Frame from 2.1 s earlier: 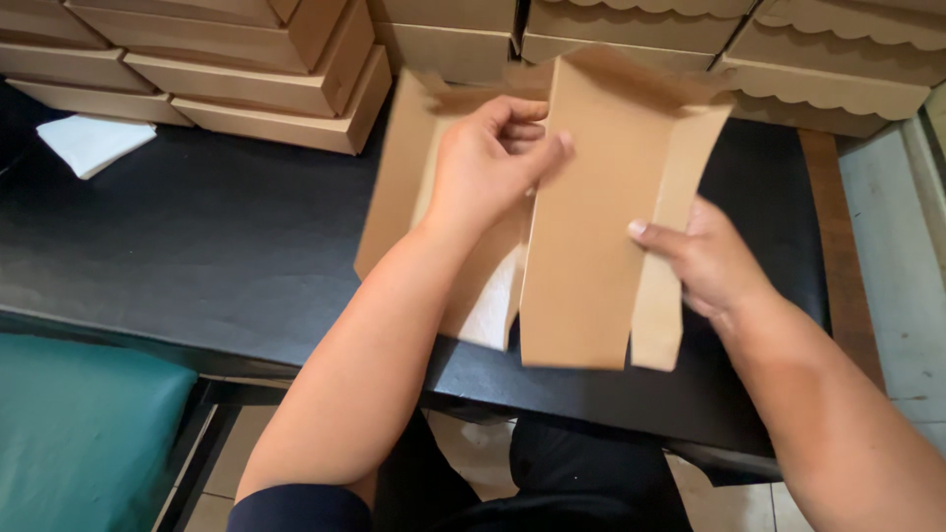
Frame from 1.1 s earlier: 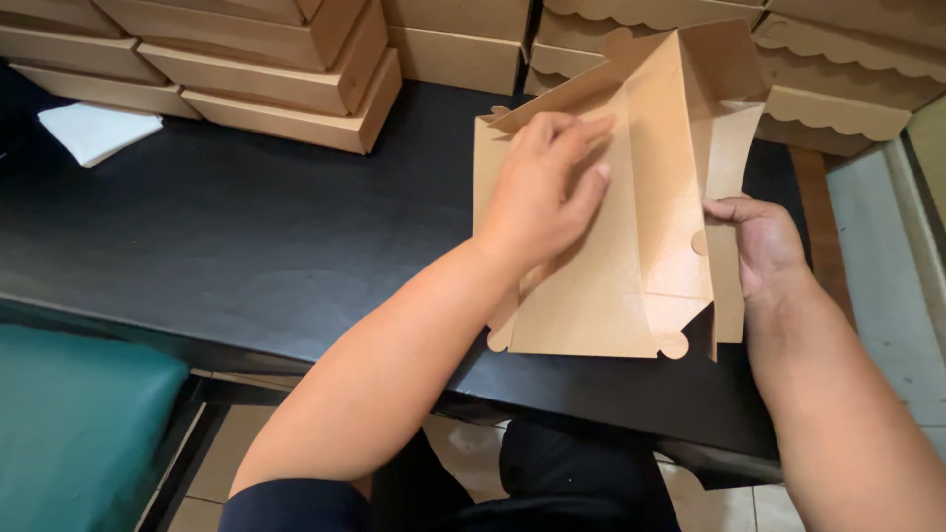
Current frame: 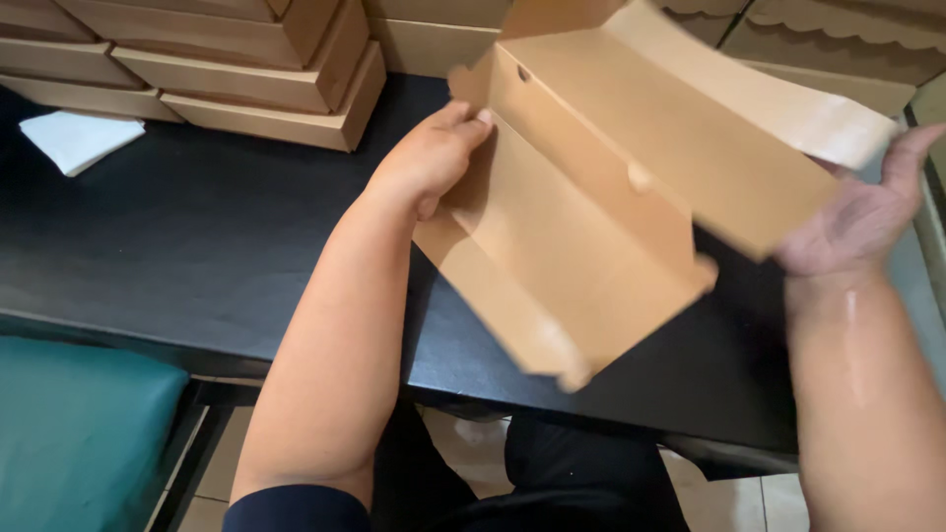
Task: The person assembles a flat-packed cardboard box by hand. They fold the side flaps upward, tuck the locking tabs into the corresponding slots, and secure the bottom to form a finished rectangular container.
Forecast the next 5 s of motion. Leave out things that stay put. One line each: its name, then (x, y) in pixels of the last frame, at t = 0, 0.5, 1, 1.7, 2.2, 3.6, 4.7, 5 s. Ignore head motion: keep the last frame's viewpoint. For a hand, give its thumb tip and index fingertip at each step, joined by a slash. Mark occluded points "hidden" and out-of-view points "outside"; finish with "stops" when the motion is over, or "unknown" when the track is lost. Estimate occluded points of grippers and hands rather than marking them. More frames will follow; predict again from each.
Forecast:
brown cardboard folding box: (621, 185) (641, 239) (637, 194) (633, 198) (624, 199) (626, 211) (650, 215) (640, 220)
left hand: (493, 113)/(495, 109) (517, 141)/(534, 150) (537, 149)/(554, 138) (534, 145)/(556, 136) (534, 128)/(557, 143) (556, 166)/(556, 151) (570, 193)/(524, 76) (578, 193)/(531, 77)
right hand: outside/(809, 69) (811, 155)/(775, 153) (731, 181)/(721, 147) (710, 171)/(711, 152) (702, 173)/(707, 158) (696, 171)/(699, 180) (836, 139)/(809, 133) (803, 150)/(786, 164)

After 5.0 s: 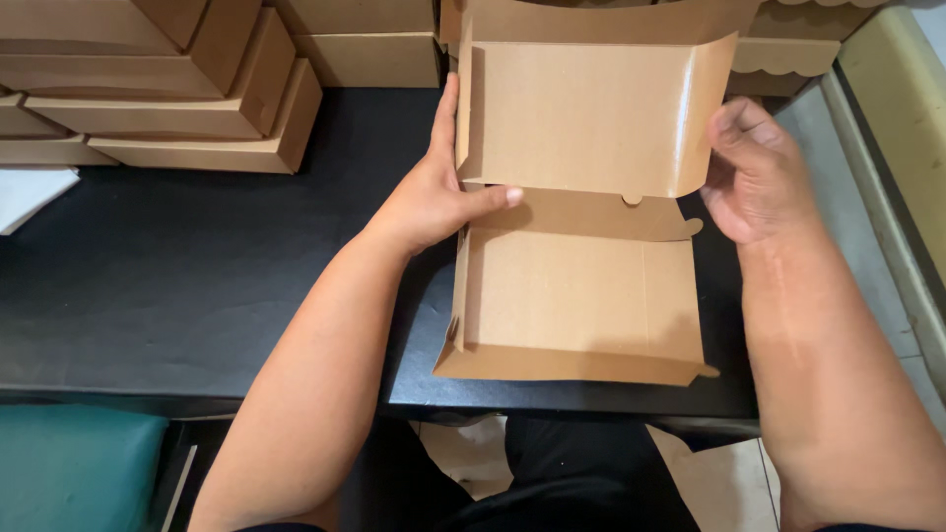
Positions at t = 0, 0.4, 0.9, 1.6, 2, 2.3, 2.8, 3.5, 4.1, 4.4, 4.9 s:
brown cardboard folding box: (584, 204) (593, 237) (568, 242) (559, 252) (572, 279) (573, 270) (572, 264) (557, 284) (565, 284) (567, 285) (597, 289)
left hand: (515, 186)/(451, 75) (469, 134)/(469, 98) (465, 141)/(474, 127) (444, 127)/(441, 101) (405, 107)/(435, 113) (438, 112)/(460, 130) (442, 121)/(440, 125) (453, 120)/(458, 112) (459, 117)/(478, 111) (466, 121)/(485, 110) (486, 138)/(501, 127)
right hand: (736, 112)/(723, 128) (764, 107)/(717, 85) (746, 95)/(692, 78) (654, 167)/(675, 126) (656, 180)/(666, 134) (659, 173)/(682, 131) (721, 125)/(686, 119) (645, 173)/(631, 149) (665, 149)/(673, 155) (682, 135)/(678, 138) (708, 115)/(685, 123)

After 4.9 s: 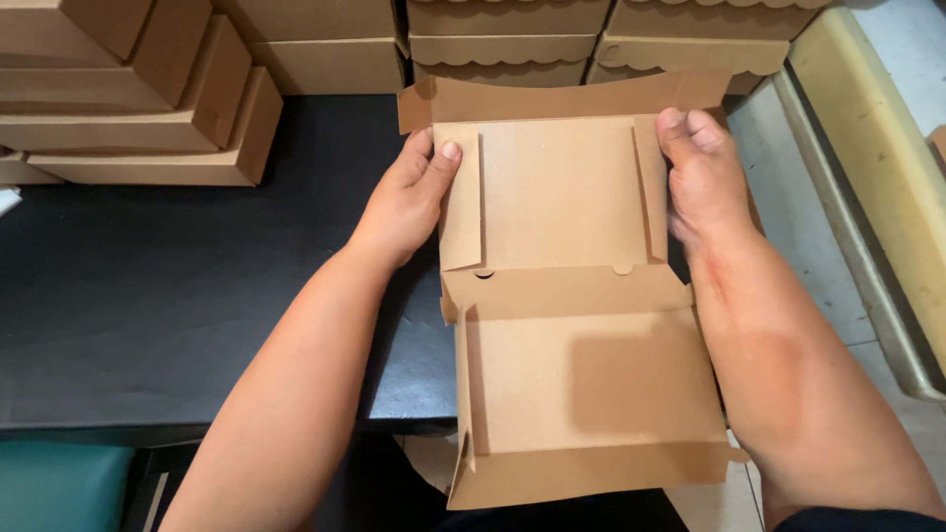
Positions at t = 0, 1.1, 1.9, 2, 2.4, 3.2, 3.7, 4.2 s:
brown cardboard folding box: (569, 288) (532, 262) (522, 241) (521, 243) (522, 303) (510, 318) (520, 316) (532, 315)
left hand: (451, 144)/(466, 132) (400, 119)/(411, 123) (372, 111)/(385, 115) (371, 112)/(383, 112) (432, 141)/(440, 136) (443, 151)/(449, 140) (445, 148)/(445, 116) (446, 148)/(447, 111)
right hand: (665, 114)/(644, 123) (615, 149)/(620, 166) (598, 175)/(607, 186) (605, 167)/(611, 181) (681, 124)/(674, 84) (665, 148)/(664, 135) (643, 137)/(639, 129) (644, 129)/(643, 141)

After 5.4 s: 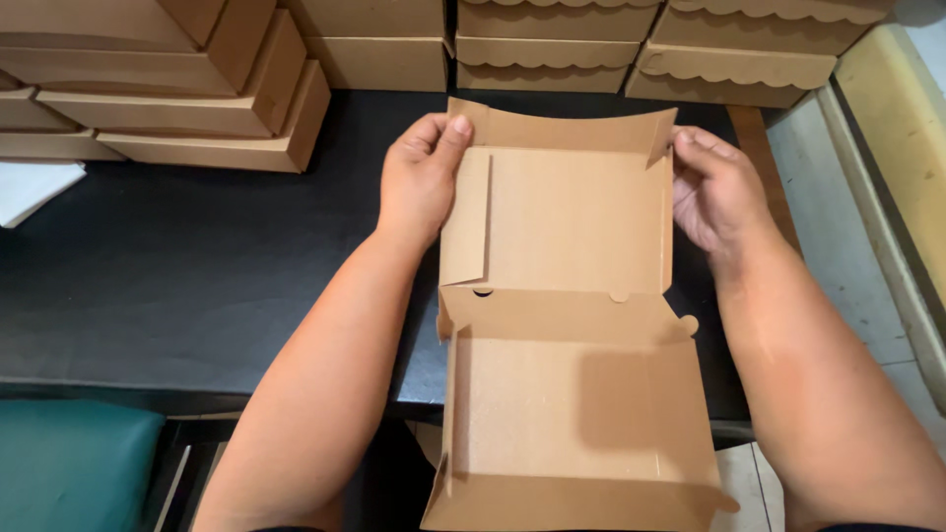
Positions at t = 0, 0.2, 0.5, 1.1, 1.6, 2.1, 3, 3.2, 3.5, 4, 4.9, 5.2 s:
brown cardboard folding box: (562, 313) (554, 318) (576, 312) (576, 260) (561, 210) (559, 184) (548, 194) (558, 191) (556, 191) (547, 195) (541, 189) (543, 180)
left hand: (467, 118)/(480, 132) (468, 118)/(481, 131) (491, 135)/(504, 132) (501, 148)/(509, 145) (479, 129)/(486, 114) (468, 135)/(483, 136) (480, 150)/(474, 147) (476, 147)/(474, 148) (478, 146)/(474, 144) (486, 153)/(484, 152) (473, 153)/(474, 124) (461, 140)/(467, 115)
right hand: (678, 139)/(660, 140) (662, 148)/(657, 149) (672, 137)/(668, 129) (733, 115)/(703, 120) (668, 151)/(662, 158) (691, 131)/(667, 135) (678, 173)/(650, 162) (706, 193)/(662, 159) (686, 202)/(655, 170) (638, 205)/(628, 180) (619, 187)/(613, 173) (617, 193)/(608, 182)

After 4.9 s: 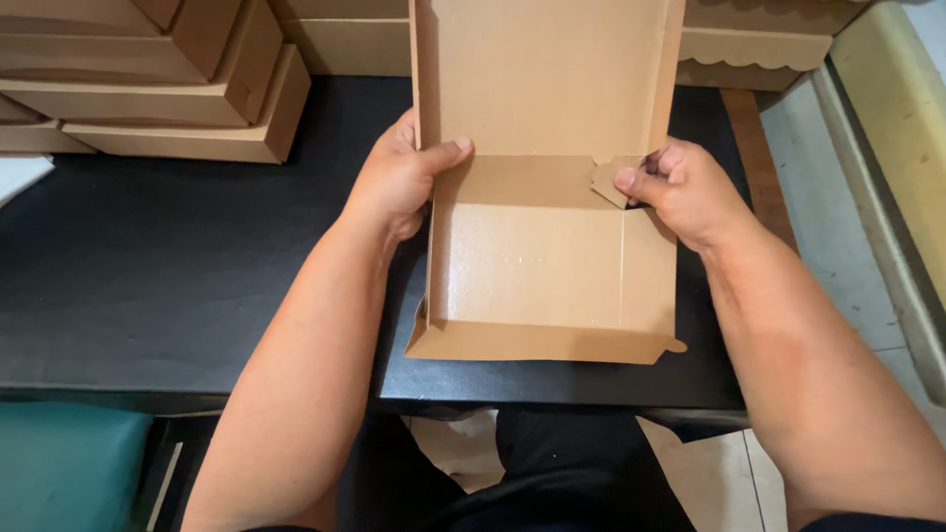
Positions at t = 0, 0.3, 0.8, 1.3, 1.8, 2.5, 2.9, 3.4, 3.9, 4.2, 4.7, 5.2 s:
brown cardboard folding box: (537, 180) (538, 171) (536, 157) (525, 136) (513, 139) (519, 139) (518, 144) (525, 144) (512, 139) (504, 136) (502, 128) (497, 152)
left hand: (467, 143)/(468, 113) (454, 129)/(460, 104) (463, 141)/(466, 100) (455, 124)/(453, 91) (433, 113)/(425, 74) (437, 111)/(443, 82) (436, 114)/(440, 85) (445, 117)/(448, 88) (429, 109)/(430, 79) (420, 106)/(421, 72) (411, 98)/(411, 68) (415, 126)/(432, 114)
right hand: (615, 178)/(609, 164) (613, 184)/(605, 173) (626, 158)/(630, 146) (611, 193)/(625, 149) (637, 151)/(630, 158) (600, 173)/(590, 175) (619, 176)/(590, 158) (612, 168)/(603, 167) (600, 193)/(589, 190) (597, 194)/(581, 187) (591, 211)/(578, 215) (593, 223)/(582, 210)

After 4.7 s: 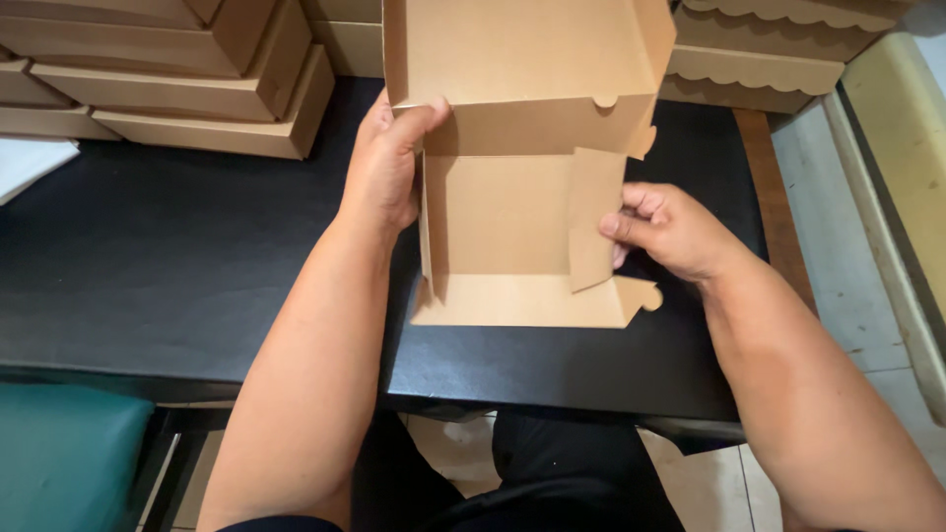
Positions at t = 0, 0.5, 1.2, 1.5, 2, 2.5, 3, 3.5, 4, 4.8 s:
brown cardboard folding box: (523, 136) (516, 159) (506, 152) (506, 147) (495, 121) (495, 121) (493, 118) (483, 110) stops
left hand: (439, 102)/(440, 73) (439, 129)/(454, 119) (429, 120)/(443, 99) (426, 111)/(434, 87) (405, 94)/(409, 69) (401, 91)/(402, 69) (401, 92)/(399, 67) (389, 86)/(384, 61) (389, 84)/(384, 58) (401, 91)/(396, 65)
right hand: (605, 222)/(590, 226) (606, 234)/(595, 221) (610, 242)/(602, 240) (601, 247)/(590, 232) (661, 179)/(634, 191) (632, 210)/(625, 223) (618, 215)/(625, 219) (619, 212)/(622, 221) (631, 189)/(629, 205) (633, 185)/(636, 193)

